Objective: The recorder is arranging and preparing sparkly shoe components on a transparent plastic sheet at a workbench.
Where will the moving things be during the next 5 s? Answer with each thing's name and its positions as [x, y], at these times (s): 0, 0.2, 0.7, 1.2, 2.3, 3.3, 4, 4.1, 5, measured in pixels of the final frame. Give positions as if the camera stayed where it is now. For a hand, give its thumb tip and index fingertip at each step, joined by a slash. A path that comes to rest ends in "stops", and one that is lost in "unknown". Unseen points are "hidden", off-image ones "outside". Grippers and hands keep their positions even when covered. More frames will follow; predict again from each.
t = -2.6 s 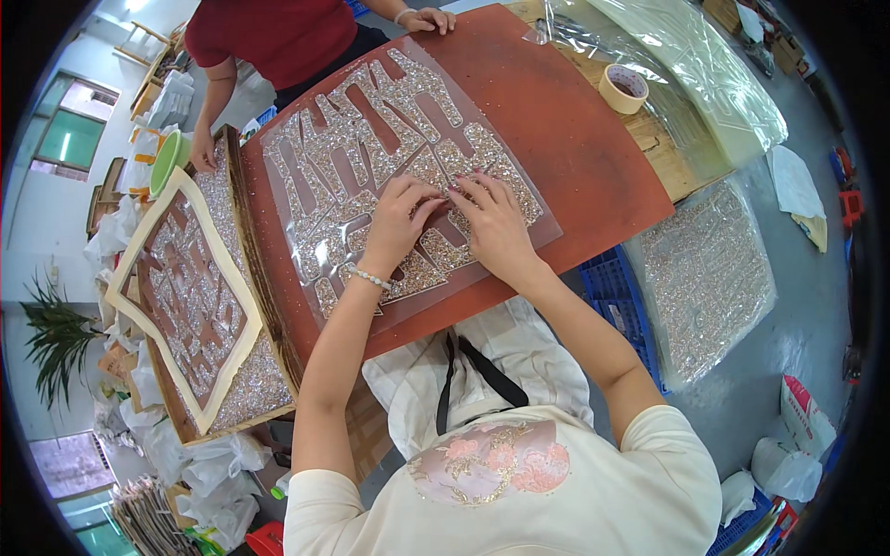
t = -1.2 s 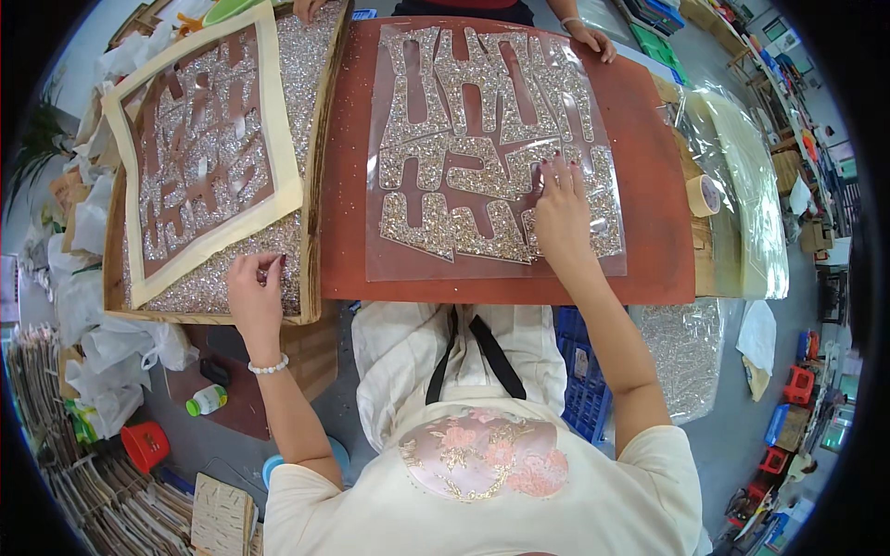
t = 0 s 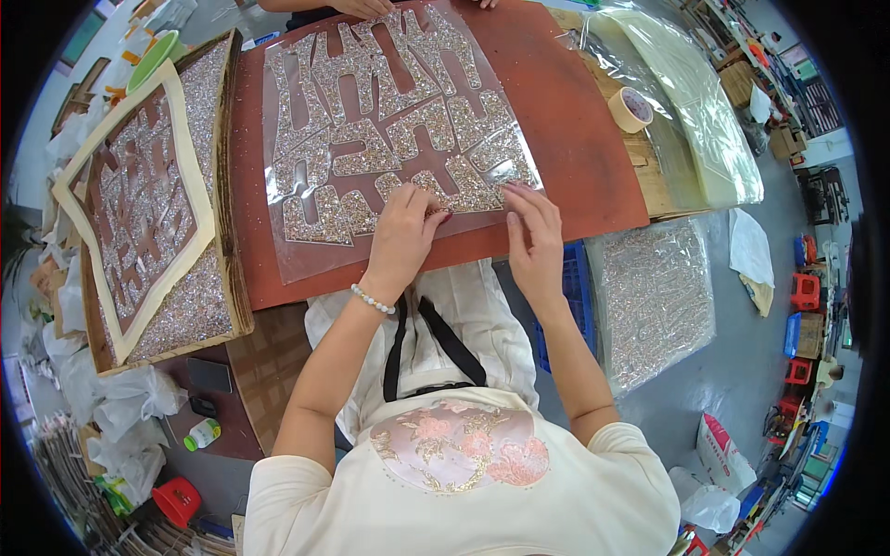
left hand: [440, 215]/[434, 209] [418, 212]/[417, 203] [208, 282]/[204, 290] [208, 257]/[205, 258] [522, 190]/[525, 182] [431, 228]/[435, 213] [218, 235]/[214, 233] [187, 275]/[180, 277] [376, 240]/[375, 231]
right hand: [515, 216]/[511, 191] [480, 230]/[461, 203] [450, 228]/[443, 203] [529, 221]/[509, 193] [547, 228]/[546, 193] [486, 237]/[482, 211] [414, 248]/[413, 217] [406, 259]/[409, 231] [449, 239]/[438, 222]

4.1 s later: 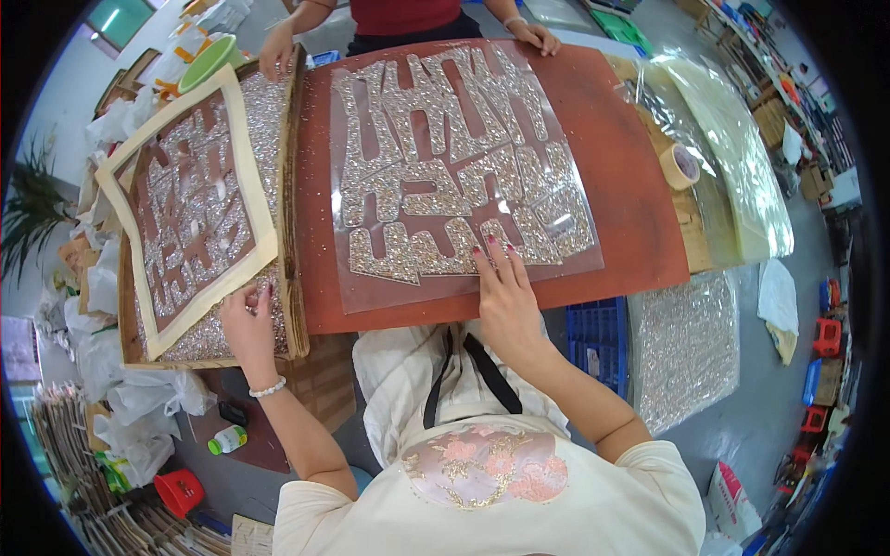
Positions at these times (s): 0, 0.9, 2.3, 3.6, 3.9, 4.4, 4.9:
left hand: [259, 291]/[250, 291] [461, 283]/[462, 275] [338, 279]/[335, 263] [450, 279]/[450, 272] [457, 280]/[461, 269] [433, 282]/[436, 270] [295, 283]/[288, 274]
right hand: [485, 302]/[489, 276] [528, 289]/[520, 273] [480, 289]/[463, 269] [494, 306]/[495, 268] [507, 299]/[507, 264] [472, 294]/[461, 275] [454, 299]/[444, 272]

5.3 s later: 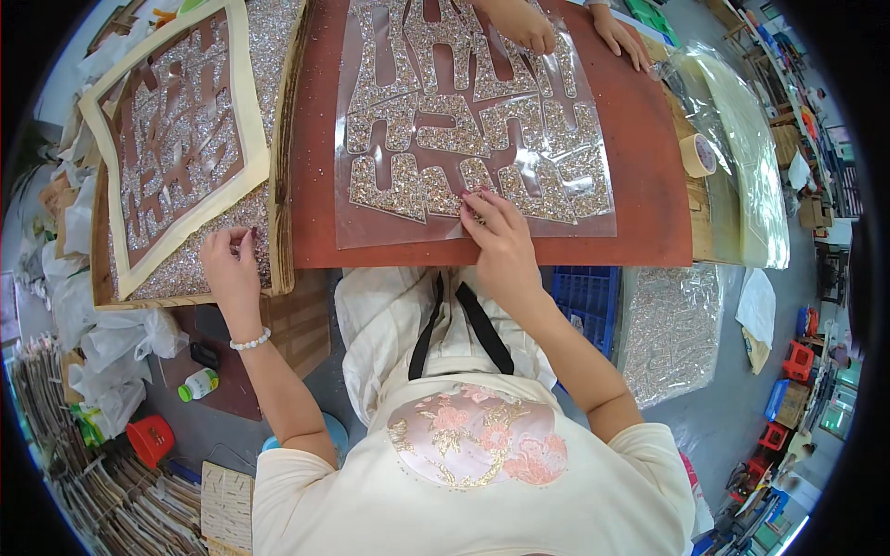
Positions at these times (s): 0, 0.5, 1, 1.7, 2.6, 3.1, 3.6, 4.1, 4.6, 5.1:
left hand: [248, 234]/[242, 235] [410, 215]/[409, 209] [488, 222]/[490, 214] [458, 223]/[465, 208] [245, 249]/[239, 244] [329, 228]/[327, 223] [467, 247]/[463, 242] [454, 247]/[448, 245] [336, 228]/[330, 233] [232, 253]/[224, 252]
right hand: [480, 245]/[470, 211] [494, 266]/[516, 219] [528, 259]/[550, 216] [498, 260]/[506, 220] [430, 294]/[454, 228] [450, 314]/[500, 229] [505, 310]/[523, 257] [475, 292]/[485, 252] [430, 273]/[438, 237] [436, 241]/[436, 229]

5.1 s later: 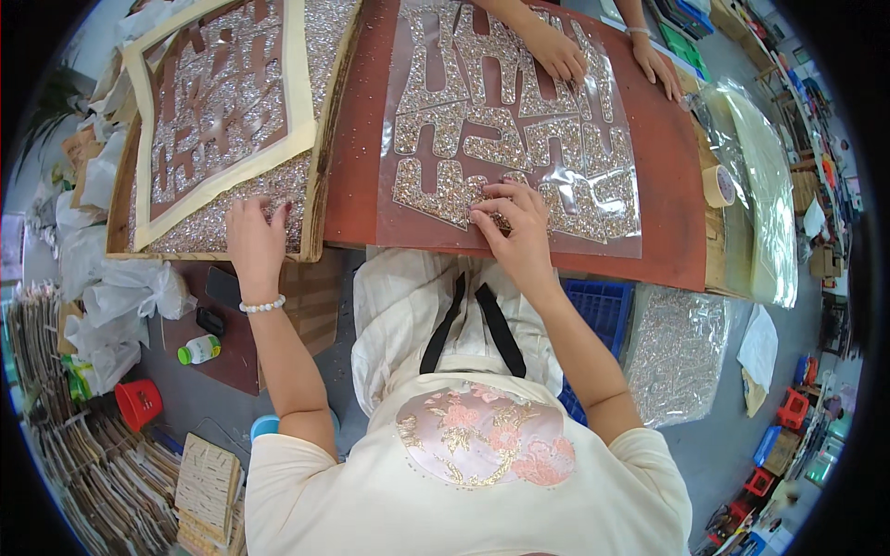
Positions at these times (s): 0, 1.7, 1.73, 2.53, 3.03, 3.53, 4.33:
left hand: [273, 204]/[265, 202] [425, 236]/[432, 224] [424, 237]/[431, 225] [293, 220]/[284, 206] [256, 220]/[250, 219] [317, 238]/[315, 231] [401, 246]/[409, 236]
right hand: [479, 217]/[480, 207] [471, 246]/[473, 226] [469, 247]/[470, 226] [440, 267]/[403, 241] [462, 273]/[428, 249] [436, 284]/[424, 262] [465, 280]/[463, 258]

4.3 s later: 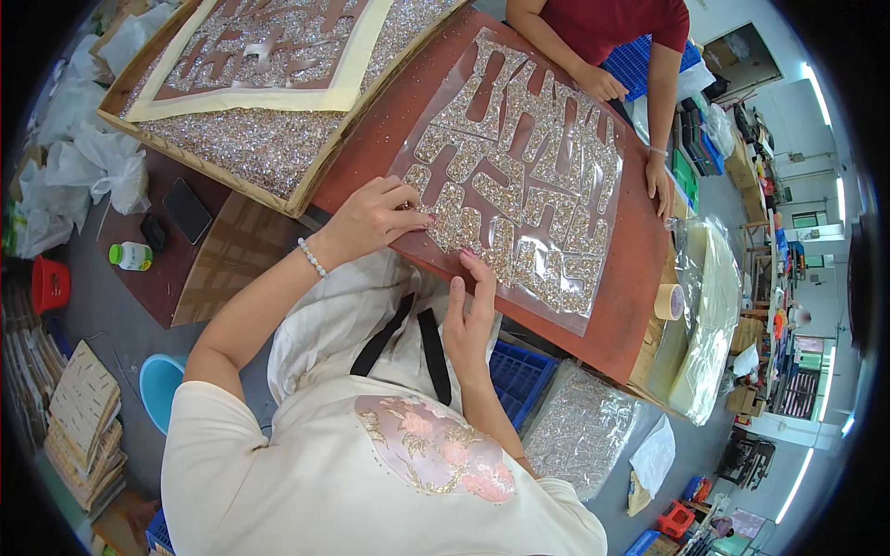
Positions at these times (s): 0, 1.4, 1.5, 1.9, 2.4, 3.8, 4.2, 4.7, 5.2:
left hand: [413, 224]/[425, 219] [268, 138]/[261, 133] [268, 135]/[262, 131] [335, 140]/[330, 137] [415, 214]/[411, 209] [272, 124]/[266, 121] [272, 136]/[265, 134] [267, 131]/[259, 131] [263, 128]/[256, 129]
right hand: [460, 279]/[466, 258] [426, 229]/[423, 210] [424, 229]/[424, 212] [445, 241]/[451, 233] [455, 246]/[453, 238] [426, 224]/[404, 199] [410, 217]/[406, 205] [383, 200]/[402, 197] [371, 183]/[394, 185]

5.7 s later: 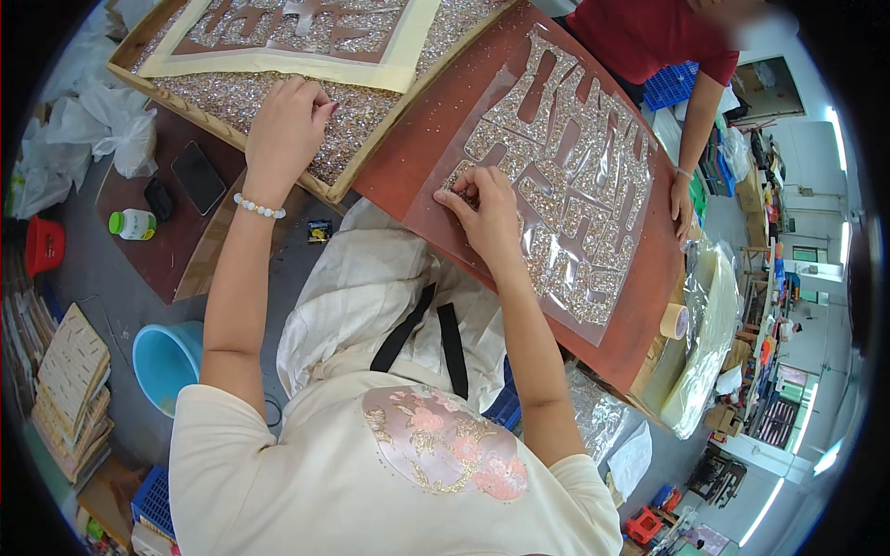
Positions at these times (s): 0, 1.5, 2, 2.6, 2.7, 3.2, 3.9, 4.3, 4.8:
clear plastic film sheet: [701, 327] [701, 327] [701, 327] [701, 327] [701, 327] [701, 327] [704, 337] [698, 300] [725, 283]
left hand: [329, 104]/[318, 102] [409, 114]/[407, 112] [518, 223]/[535, 217] [531, 252]/[551, 225] [541, 254]/[560, 230] [559, 236]/[562, 231] [536, 237]/[552, 202] [539, 255]/[551, 202] [537, 242]/[552, 189]
right hand: [440, 197]/[464, 192] [596, 293]/[594, 285] unknown

